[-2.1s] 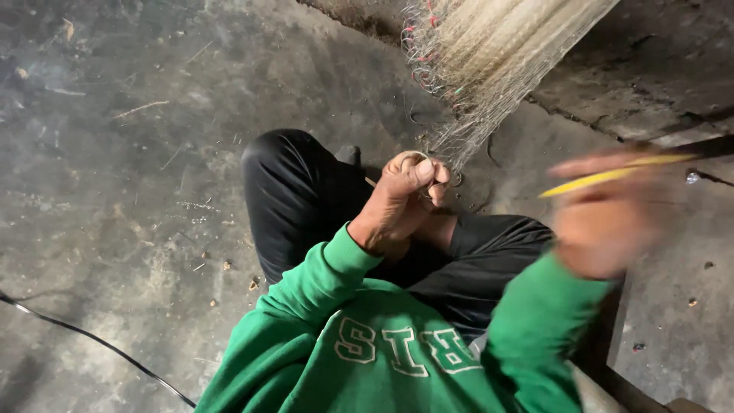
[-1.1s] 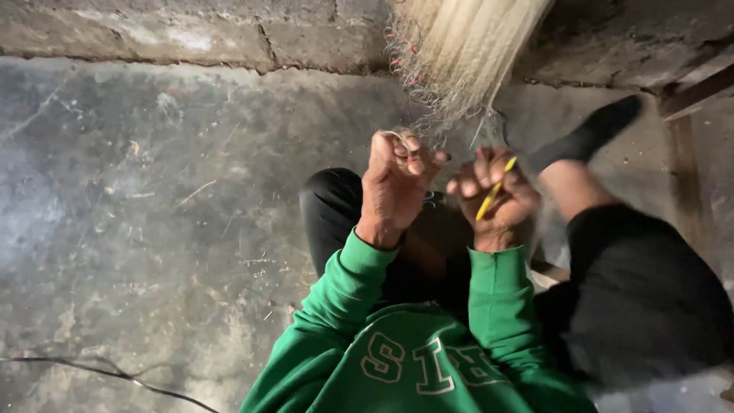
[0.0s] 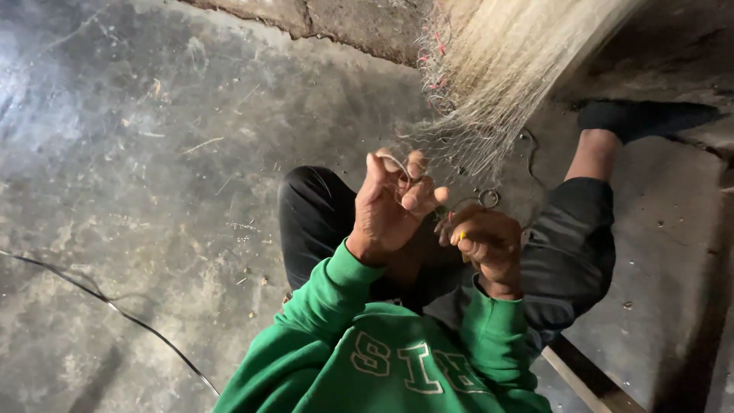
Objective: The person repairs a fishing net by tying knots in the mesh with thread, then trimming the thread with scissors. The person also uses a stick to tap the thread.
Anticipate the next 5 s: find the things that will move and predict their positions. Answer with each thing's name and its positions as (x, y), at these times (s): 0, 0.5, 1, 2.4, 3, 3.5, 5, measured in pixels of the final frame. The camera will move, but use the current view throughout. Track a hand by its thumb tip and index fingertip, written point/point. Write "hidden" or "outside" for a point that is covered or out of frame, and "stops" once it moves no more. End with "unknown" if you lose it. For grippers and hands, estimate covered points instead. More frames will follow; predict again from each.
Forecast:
yellow netting needle: (462, 236) (451, 239) (470, 208) (355, 347) (291, 354) hidden (443, 194)
white fishing net: (510, 63) (503, 59) (521, 51) (476, 80) (486, 74) (486, 68) (498, 67)
metal ring: (393, 171) (382, 173) (372, 177) (384, 167) (386, 180) (395, 172) (380, 212)
left hand: (372, 158)/(391, 170) (364, 162)/(382, 170) (357, 169)/(378, 185) (368, 157)/(384, 170) (375, 186)/(379, 186) (408, 185)/(390, 186) (412, 255)/(376, 226)
right hand: (458, 249)/(447, 245) (447, 247)/(440, 242) (488, 203)/(484, 208) (353, 373)/(347, 371) (299, 347)/(304, 335) (278, 315)/(280, 306) (442, 191)/(456, 199)

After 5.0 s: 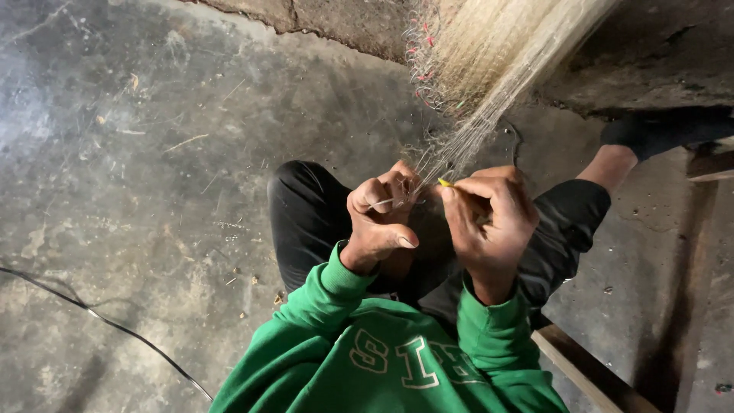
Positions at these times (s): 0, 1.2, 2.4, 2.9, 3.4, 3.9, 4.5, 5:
yellow netting needle: (446, 184) hidden (431, 339) (399, 328) (359, 328) (327, 307) (407, 249) (428, 152)
white fishing net: (499, 57) (481, 59) (478, 62) (481, 63) (498, 41) (501, 47) (504, 42) (499, 50)
metal ring: (383, 204) (390, 171) (385, 189) (392, 198) (401, 162) hidden hidden hidden
left hand: (417, 245)/(379, 218) (379, 168)/(379, 192) (371, 191)/(378, 207) (378, 198)/(379, 215) (409, 166)/(402, 163) (443, 202)/(420, 198) (353, 172)/(389, 185) (365, 170)/(387, 189)
right hand: (445, 181)/(460, 189) (466, 384)/(463, 394) (412, 321)/(395, 300) (393, 310)/(370, 291) (334, 331)/(336, 273) (321, 306)/(316, 259) (421, 256)/(413, 227) (446, 165)/(427, 128)

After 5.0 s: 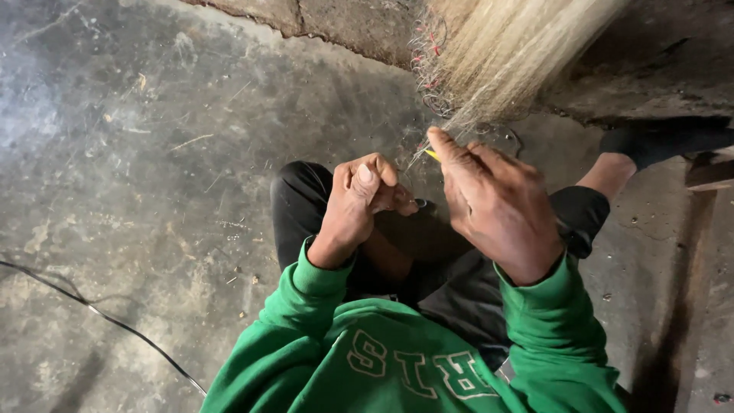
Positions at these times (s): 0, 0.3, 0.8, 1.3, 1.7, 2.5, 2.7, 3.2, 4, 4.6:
yellow netting needle: (434, 155) (423, 148) (422, 152) (700, 191) (612, 227) (443, 331) (465, 289) (513, 201) (525, 248) (518, 242)
white fishing net: (505, 57) (502, 57) (503, 50) (502, 59) (494, 64) (499, 62) (504, 53) (503, 71) (504, 80) (500, 80)
metal ring: hidden hidden hidden hidden (395, 180) (380, 177) (381, 175) (425, 176) (422, 186) (444, 148)
metal ring: hidden hidden hidden hidden hidden hidden hidden (473, 192) (481, 241) (478, 216)
left hand: (372, 170)/(392, 190) (370, 170)/(396, 191) (371, 126)/(412, 194) (407, 180)/(385, 177) (406, 191)/(383, 186) (389, 187)/(376, 169) (383, 182)/(374, 161) (434, 189)/(420, 192) (437, 189)/(414, 191) (454, 204)/(439, 183)
right hand: (451, 168)/(433, 131) (445, 163)/(422, 131) (425, 150)/(427, 151) (715, 200)/(668, 182) (578, 223)/(579, 207) (441, 334)/(402, 321) (444, 257)/(425, 255) (479, 212)/(473, 215) (489, 237)/(493, 245) (479, 226)/(486, 241)

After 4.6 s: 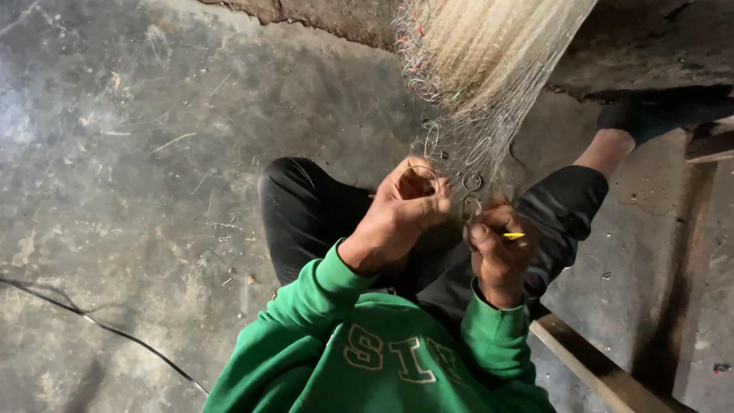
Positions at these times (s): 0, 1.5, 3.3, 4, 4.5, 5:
yellow netting needle: (513, 235) (490, 237) (648, 385) (563, 362) (355, 293) (452, 190)
white fishing net: (487, 63) (480, 56) (482, 55) (483, 58) (479, 45) (475, 51)
metal ring: (470, 210) (411, 174) (400, 166) (395, 182) (398, 175) (390, 177)
left hand: (445, 200)/(428, 177) (409, 188)/(402, 182) (413, 175)/(398, 183) (425, 203)/(406, 178) (395, 196)/(392, 167) (414, 188)/(404, 171)
right hand: (472, 221)/(480, 236) (511, 247)/(506, 233) (699, 378)/(689, 388) (522, 386)/(489, 341) (339, 310)/(352, 262) (472, 195)/(456, 184)

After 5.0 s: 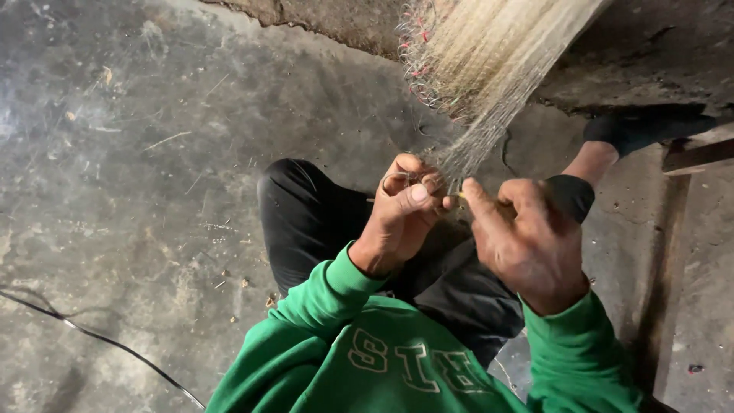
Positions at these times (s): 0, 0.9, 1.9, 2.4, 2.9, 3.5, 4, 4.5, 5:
yellow netting needle: (461, 195) (453, 227) (686, 252) (390, 302) (467, 198) (467, 200) (455, 207) (429, 214) (432, 223)
metal ring: (403, 181) (415, 177) (411, 188) (409, 193) (406, 187) (419, 195) (418, 199) (424, 191) (423, 194)
left hand: (427, 193)/(416, 176) (444, 181)/(434, 185) (420, 192)/(413, 181) (442, 214)/(421, 191) (411, 196)/(420, 180) (413, 192)/(428, 182) (403, 190)/(429, 188) (416, 185)/(433, 189) (393, 184)/(437, 199)
right hand: (481, 200)/(466, 189) (443, 218)/(447, 205) (622, 273)/(593, 253) (370, 324)/(383, 260) (479, 189)/(482, 196) (496, 189)/(488, 206) (466, 200)/(469, 203) (438, 221)/(439, 205) (430, 217)/(433, 214)

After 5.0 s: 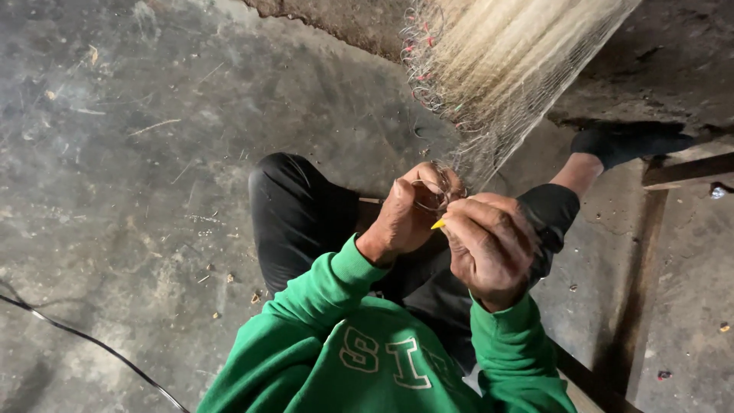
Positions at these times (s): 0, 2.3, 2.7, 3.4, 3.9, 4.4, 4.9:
yellow netting needle: (439, 224) (617, 296) (382, 312) (464, 203) (472, 197) (443, 200) (617, 327)
white fishing net: (505, 67) (483, 84) (491, 80) (490, 81) (490, 81) (495, 78) (484, 75)
metal ring: (428, 195) hidden (407, 197) (409, 175) (416, 177) (406, 172) (396, 166)
left hand: (398, 184)/(440, 201) (418, 182)/(413, 174) (442, 211)/(421, 192) (434, 175)/(416, 193) (435, 176)/(425, 198) (455, 195)/(441, 206) (411, 167)/(413, 180)
right hand: (439, 218)/(440, 216) (581, 306)/(569, 293) (382, 359)/(353, 279) (480, 200)/(474, 204) (471, 190)/(475, 198) (452, 198)/(451, 193) (634, 356)/(627, 309)

